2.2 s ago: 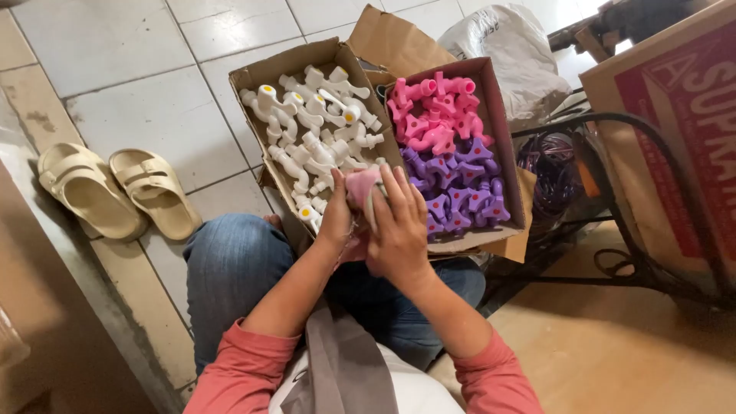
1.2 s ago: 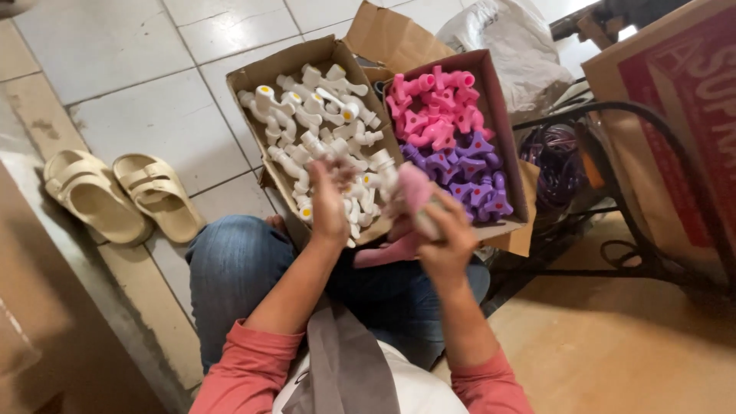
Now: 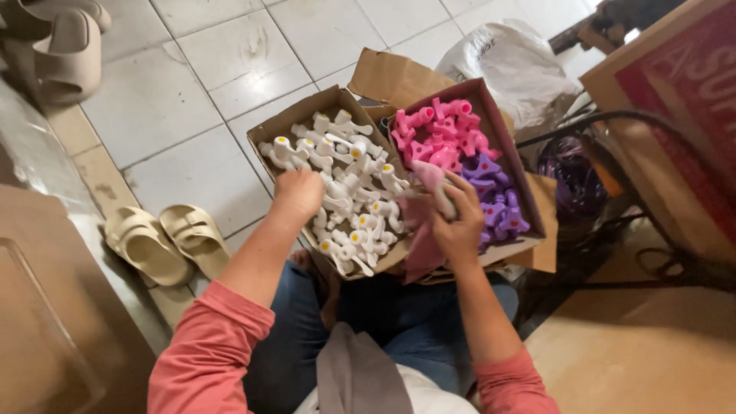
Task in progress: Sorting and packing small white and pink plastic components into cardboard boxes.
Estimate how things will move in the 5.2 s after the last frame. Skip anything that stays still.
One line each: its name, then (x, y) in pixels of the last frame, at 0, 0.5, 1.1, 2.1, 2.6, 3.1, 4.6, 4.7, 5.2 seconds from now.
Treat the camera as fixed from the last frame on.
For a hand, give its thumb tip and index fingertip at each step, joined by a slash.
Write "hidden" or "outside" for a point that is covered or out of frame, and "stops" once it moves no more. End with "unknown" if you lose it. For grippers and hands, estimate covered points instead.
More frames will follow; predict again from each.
pink cloth: (423, 213) (384, 206) (373, 197) (351, 243) (360, 191) (396, 232) (364, 197) (365, 199) (362, 187)
white plastic faucet: hidden hidden (328, 163) (326, 210) (346, 224) (365, 222) hidden hidden hidden
left hand: (313, 191)/(313, 197) (323, 206)/(316, 186) (342, 171)/(323, 137) (310, 183)/(334, 189) (339, 191)/(360, 195) (360, 190)/(378, 199) (331, 212)/(373, 185) (335, 208)/(339, 172) (319, 182)/(360, 167)
right hand: (429, 198)/(437, 186) (379, 208)/(388, 193) (370, 199)/(377, 182) (361, 269)/(348, 251) (362, 226)/(351, 205) (407, 245)/(402, 226) (349, 208)/(378, 178) (354, 200)/(378, 186) (354, 212)/(348, 196)

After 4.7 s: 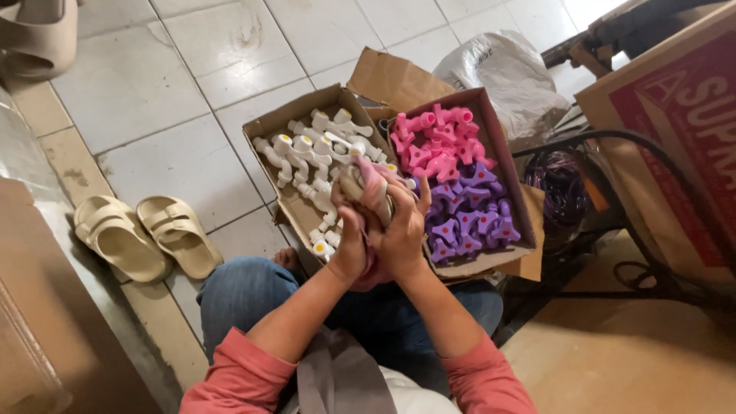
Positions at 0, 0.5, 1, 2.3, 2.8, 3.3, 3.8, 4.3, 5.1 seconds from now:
pink cloth: (370, 201) (367, 189) (388, 265) (372, 196) (414, 187) (415, 217) (355, 226) (381, 197) (410, 205)
white plastic faucet: hidden hidden (344, 185) (370, 233) (388, 216) (406, 237) hidden hidden (404, 232)
left hand: (339, 209)/(342, 172) (322, 181)/(363, 167) (306, 174)/(320, 171) (352, 186)/(320, 169) (410, 235)/(379, 191) (421, 258)/(411, 230) (427, 285)/(418, 253) (428, 268)/(404, 226) (420, 251)/(391, 201)
right hand: (358, 201)/(385, 189) (357, 213)/(352, 197) (410, 249)/(400, 225) (373, 200)/(378, 182) (437, 190)/(421, 202) (399, 187)/(392, 208) (390, 228)/(388, 229) (403, 209)/(408, 210) (436, 185)/(435, 190)

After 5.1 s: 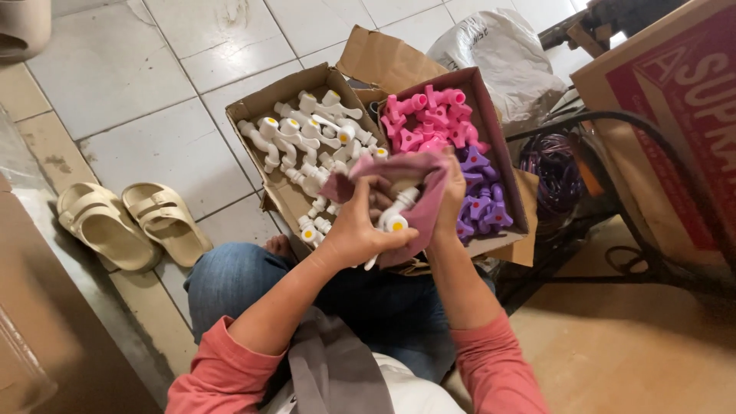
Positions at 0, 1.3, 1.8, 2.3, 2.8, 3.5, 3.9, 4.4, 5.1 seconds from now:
pink cloth: (403, 190) (372, 173) (343, 173) (380, 161) (363, 211) (347, 190) (355, 210) (348, 195) (335, 190)
white plastic faucet: (396, 216) (373, 215) (364, 232) (357, 192) (332, 177) (273, 203) stops
white plastic faucet: (274, 131) (274, 131) (274, 131) (274, 131) (274, 131) hidden hidden hidden (291, 126)
left hand: (410, 234)/(382, 184) (362, 168)/(362, 165) (359, 173)/(370, 164) (335, 152)/(351, 135) (295, 156)/(341, 166) (264, 127)/(220, 101) (281, 132)/(268, 118) (244, 101)/(231, 84) (262, 102)/(266, 108)
right hand: (429, 168)/(427, 174) (371, 155)/(374, 135) (357, 195)/(342, 164) (372, 179)/(356, 165) (387, 215)/(381, 193) (305, 208)/(309, 204) (336, 217)/(338, 194) (313, 146)/(315, 132) (322, 144)/(328, 138)

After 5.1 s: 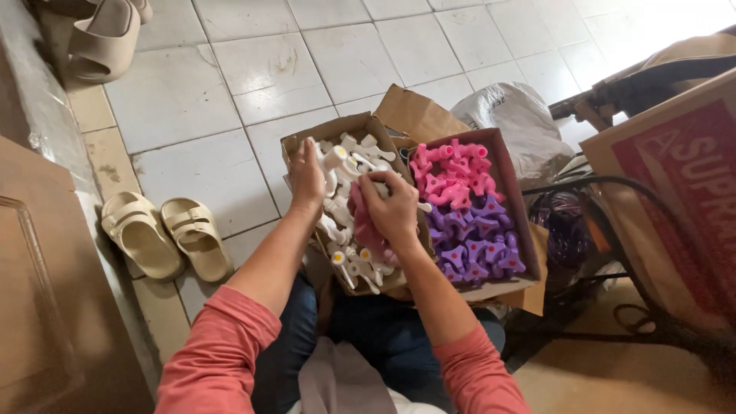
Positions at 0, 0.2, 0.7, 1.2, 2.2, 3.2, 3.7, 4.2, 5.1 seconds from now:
pink cloth: (366, 221) (367, 226) (351, 207) (369, 224) (368, 237) (391, 229) (395, 194) (397, 226) (374, 239)
white plastic faucet: (332, 161) (333, 162) (338, 166) (363, 201) (374, 182) (381, 199) (374, 188) (364, 174) (370, 198)
left hand: (312, 138)/(310, 144) (312, 143)/(330, 149) (342, 158)/(363, 160) (363, 159)/(386, 159) (369, 170)/(386, 186) (363, 172)/(363, 169) (359, 153)/(402, 155) (308, 147)/(354, 154) (331, 162)/(359, 171)
right hand: (360, 179)/(365, 174) (354, 192)/(358, 187) (358, 190)/(348, 173) (387, 183)/(394, 155) (382, 208)/(384, 196) (389, 218)/(393, 204) (402, 207)/(409, 193) (417, 229)/(428, 216) (377, 225)/(381, 205)

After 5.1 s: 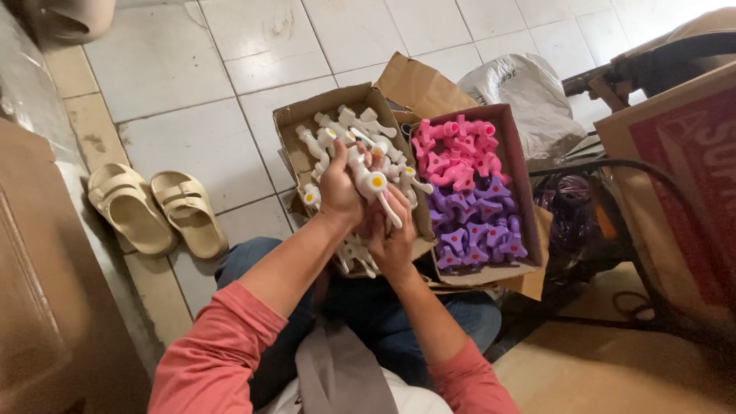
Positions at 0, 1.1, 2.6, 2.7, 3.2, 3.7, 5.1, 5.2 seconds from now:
pink cloth: (374, 224) (412, 185) (392, 173) (394, 178) (391, 195) (390, 203) (369, 233) (386, 238)
white plastic faucet: (370, 181) (387, 200) (392, 207) (391, 209) (380, 200) (377, 216) (338, 163) (323, 159)
left hand: (330, 139)/(360, 150) (366, 149)/(389, 138) (427, 210)/(369, 142) (417, 204)/(366, 147) (403, 202)/(396, 145) (394, 200)/(383, 145) (342, 136)/(337, 126) (325, 127)/(321, 113)
right hand: (377, 209)/(382, 188) (443, 180)/(421, 171) (401, 170)/(405, 157) (387, 164)/(388, 163) (393, 196)/(400, 173) (383, 195)/(396, 180) (393, 234)/(394, 216) (424, 231)/(425, 214)

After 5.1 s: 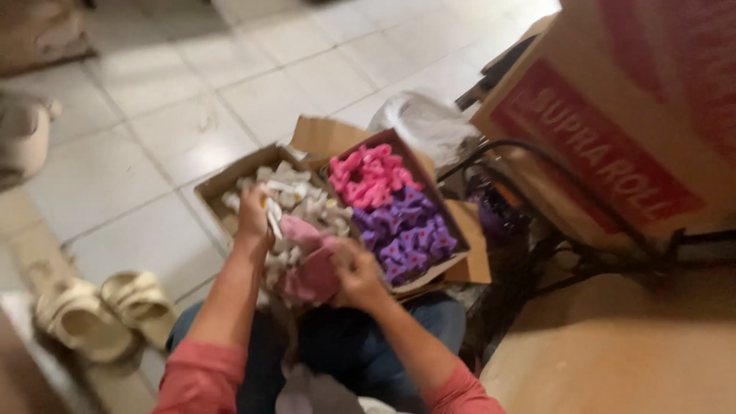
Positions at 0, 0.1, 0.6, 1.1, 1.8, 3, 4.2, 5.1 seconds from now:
pink cloth: (311, 262) (330, 263) (358, 260) (329, 254) (319, 263) (327, 191) (315, 208) (342, 226)
white plastic faucet: (270, 210) (256, 211) (247, 193) (225, 203) hidden (234, 210) stops
white plastic faucet: hidden hidden hidden hidden hidden (299, 178) hidden (332, 244)
left hand: (272, 188)/(267, 182) (256, 186)/(251, 175) (242, 189)/(220, 182) (263, 214)/(257, 200) (230, 198)/(235, 200) (279, 175)/(300, 179) (310, 190)/(333, 199) (358, 219)/(364, 232)
right hand: (333, 257)/(329, 241) (361, 247)/(358, 232) (394, 240)/(386, 234) (325, 213)/(326, 203) (278, 200)/(279, 200) (302, 211)/(293, 201) (308, 227)/(312, 231) (366, 185)/(358, 199)

